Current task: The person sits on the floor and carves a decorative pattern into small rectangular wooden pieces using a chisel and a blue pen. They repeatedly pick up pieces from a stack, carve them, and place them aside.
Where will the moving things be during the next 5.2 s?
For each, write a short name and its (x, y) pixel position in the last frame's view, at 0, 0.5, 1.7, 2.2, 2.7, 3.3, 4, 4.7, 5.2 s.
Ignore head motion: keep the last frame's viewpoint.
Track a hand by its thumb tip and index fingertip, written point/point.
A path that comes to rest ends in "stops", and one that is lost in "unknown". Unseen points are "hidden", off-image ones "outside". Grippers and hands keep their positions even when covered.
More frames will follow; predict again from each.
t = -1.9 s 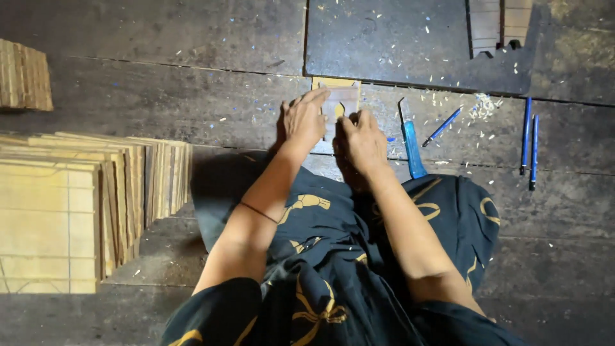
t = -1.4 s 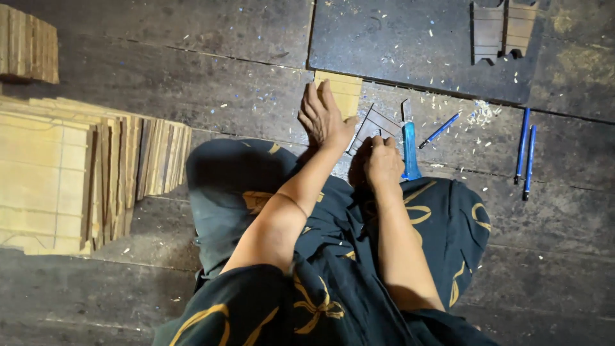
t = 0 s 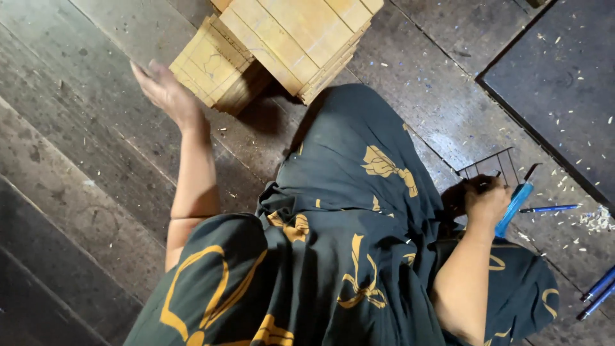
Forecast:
small yellow wooden piece: hidden hidden outside (510, 111) (462, 130) (467, 132) (479, 129) stops
brown template with cutout: (490, 175) (492, 176) (490, 172) (488, 170) (500, 179) (507, 179) (478, 134) (479, 128) (478, 128)
left hand: (150, 66)/(131, 65) (162, 72)/(163, 75) outside (496, 148)/(497, 104) (447, 171)/(459, 128) (439, 155)/(464, 125) (449, 136)/(461, 118) (450, 145)/(470, 122) (464, 149)/(483, 122)
right hand: (467, 184)/(487, 180) (467, 188)/(494, 181) (465, 180)/(487, 178) (459, 188)/(488, 182) (469, 192)/(494, 186) (481, 193)/(503, 192) (459, 161)/(489, 151) (470, 154)/(484, 151) (557, 169)/(524, 157)

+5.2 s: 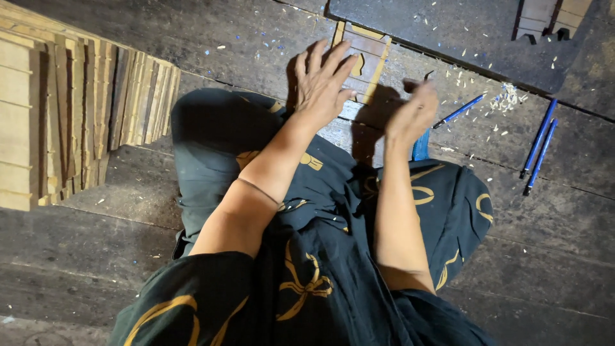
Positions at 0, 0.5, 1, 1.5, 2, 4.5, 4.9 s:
short blue pencil: hidden (410, 90) (392, 53) (378, 106) (395, 51) (331, 108) (347, 102)
right hand: (434, 86)/(404, 82) (437, 84)/(420, 84) (398, 59)/(399, 57) (379, 105)/(378, 117) (396, 58)/(394, 51) (335, 122)/(334, 111) (348, 108)/(349, 100)

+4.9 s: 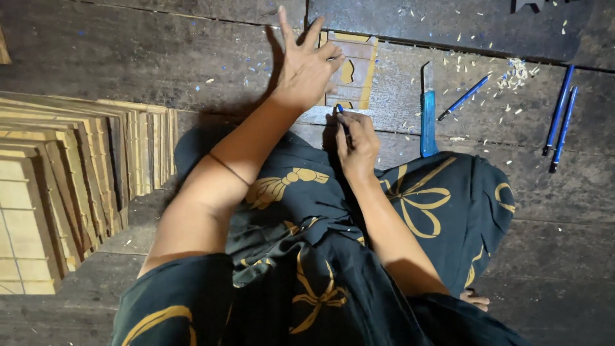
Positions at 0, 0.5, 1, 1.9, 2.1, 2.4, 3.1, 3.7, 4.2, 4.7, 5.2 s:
short blue pencil: (341, 114) (337, 107) (339, 112) (350, 112) (349, 110) (345, 110) (335, 107) (349, 117) (335, 108) (380, 125) (355, 146)
left hand: (330, 85)/(342, 59) (327, 87)/(340, 59) (326, 85)/(342, 59) (315, 79)/(342, 58) (313, 81)/(342, 63) (315, 83)/(341, 60) (322, 81)/(343, 58) (318, 79)/(342, 59) (320, 84)/(343, 57) (346, 83)/(348, 77) (363, 139)/(368, 134)
right hand: (342, 123)/(342, 115) (337, 121)/(336, 112) (342, 124)/(339, 115) (349, 122)/(348, 114) (346, 122)/(347, 109) (337, 126)/(339, 117) (331, 122)/(331, 116) (350, 129)/(347, 123) (337, 121)/(333, 118) (374, 124)/(372, 118) (408, 126)/(438, 103)

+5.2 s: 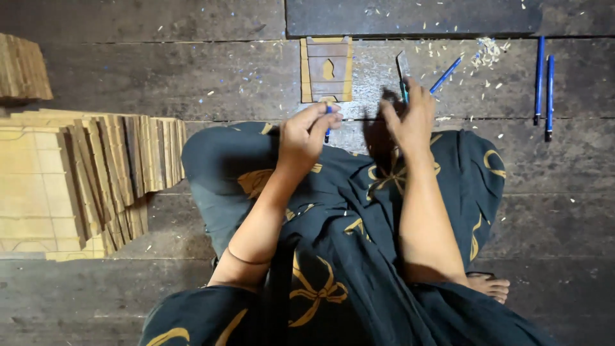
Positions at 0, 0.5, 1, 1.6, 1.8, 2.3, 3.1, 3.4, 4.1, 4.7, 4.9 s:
short blue pencil: (328, 123) (342, 143) (345, 159) (332, 174) (342, 160) (344, 161) (349, 160) (327, 153) (340, 159) (344, 153) (339, 163)
blue-handled knife: (404, 90) (411, 78) (372, 155) (353, 163) (353, 158) (376, 163) (390, 161) (419, 142) (357, 154) (369, 162) (365, 159)
left hand: (333, 115)/(337, 111) (348, 146)/(350, 135) (346, 163)/(355, 149) (338, 168)/(346, 162) (336, 165)/(344, 163) (338, 167)/(337, 186) (332, 167)/(338, 167) (321, 156)/(327, 140) (342, 164)/(344, 151) (343, 162)/(347, 150) (333, 171)/(339, 156)
right hand: (380, 106)/(403, 81) (399, 99)/(413, 77) (378, 152)/(371, 125) (351, 172)/(348, 142) (350, 170)/(347, 144) (353, 173)/(348, 146) (382, 160)/(374, 139) (414, 148)/(405, 130) (351, 165)/(344, 143) (350, 167)/(345, 144) (406, 145)/(401, 126)

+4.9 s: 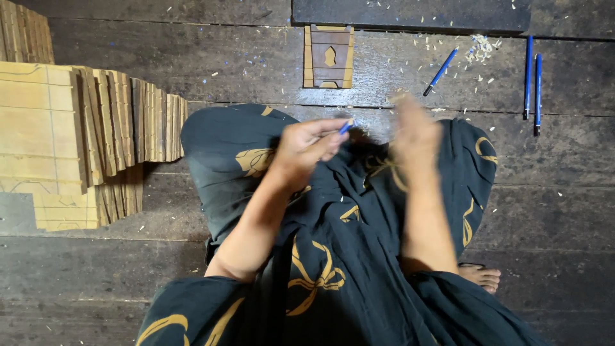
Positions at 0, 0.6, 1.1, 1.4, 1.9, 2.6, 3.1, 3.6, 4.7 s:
short blue pencil: (343, 129) (336, 122) (338, 125) (309, 128) (332, 123) (319, 127) (331, 121) (336, 123) (308, 122)
blue-handled knife: (366, 135) (357, 128) (367, 135) (446, 100) (351, 129) (430, 99) (352, 128) (378, 131) (412, 91)
left hand: (337, 135)/(343, 124) (332, 125)/(337, 113) (337, 128)/(345, 118) (308, 129)/(317, 117) (331, 124)/(339, 116) (314, 127)/(325, 117) (331, 121)/(339, 115) (328, 125)/(336, 120) (307, 117)/(317, 112)
right hand: (407, 113)/(403, 96) (353, 126)/(350, 98) (349, 127)/(345, 105) (438, 97)/(432, 75) (344, 124)/(338, 97) (413, 99)/(408, 78) (346, 122)/(338, 95) (365, 116)/(359, 96) (405, 92)/(396, 73)

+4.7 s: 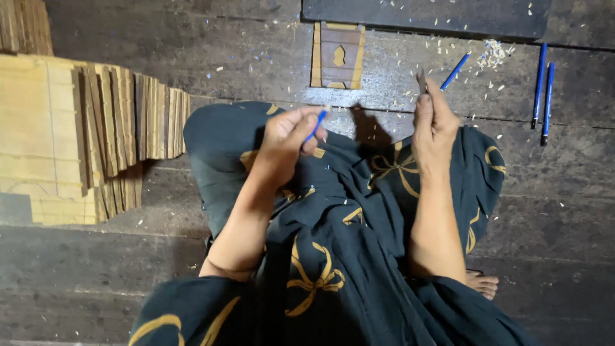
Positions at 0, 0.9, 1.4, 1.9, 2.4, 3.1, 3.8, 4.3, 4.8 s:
short blue pencil: (316, 125) (318, 136) (332, 135) (333, 131) (338, 121) (343, 124) (344, 120) (345, 122) (343, 129)
blue-handled knife: (426, 99) (428, 111) (350, 132) (357, 129) (362, 127) (379, 122) (353, 131) (367, 135) (384, 138)
left hand: (316, 120)/(326, 115) (316, 123)/(328, 123) (331, 122)/(342, 118) (329, 123)/(340, 119) (335, 121)/(343, 112) (335, 124)/(343, 117) (339, 129)/(346, 120) (341, 129)/(338, 141) (334, 134)/(344, 125)
right hand: (419, 100)/(410, 79) (407, 106)/(401, 93) (347, 125)/(341, 99) (380, 115)/(375, 103) (360, 122)/(361, 99) (373, 115)/(368, 99) (346, 125)/(345, 100) (345, 128)/(343, 105) (369, 124)/(364, 104)

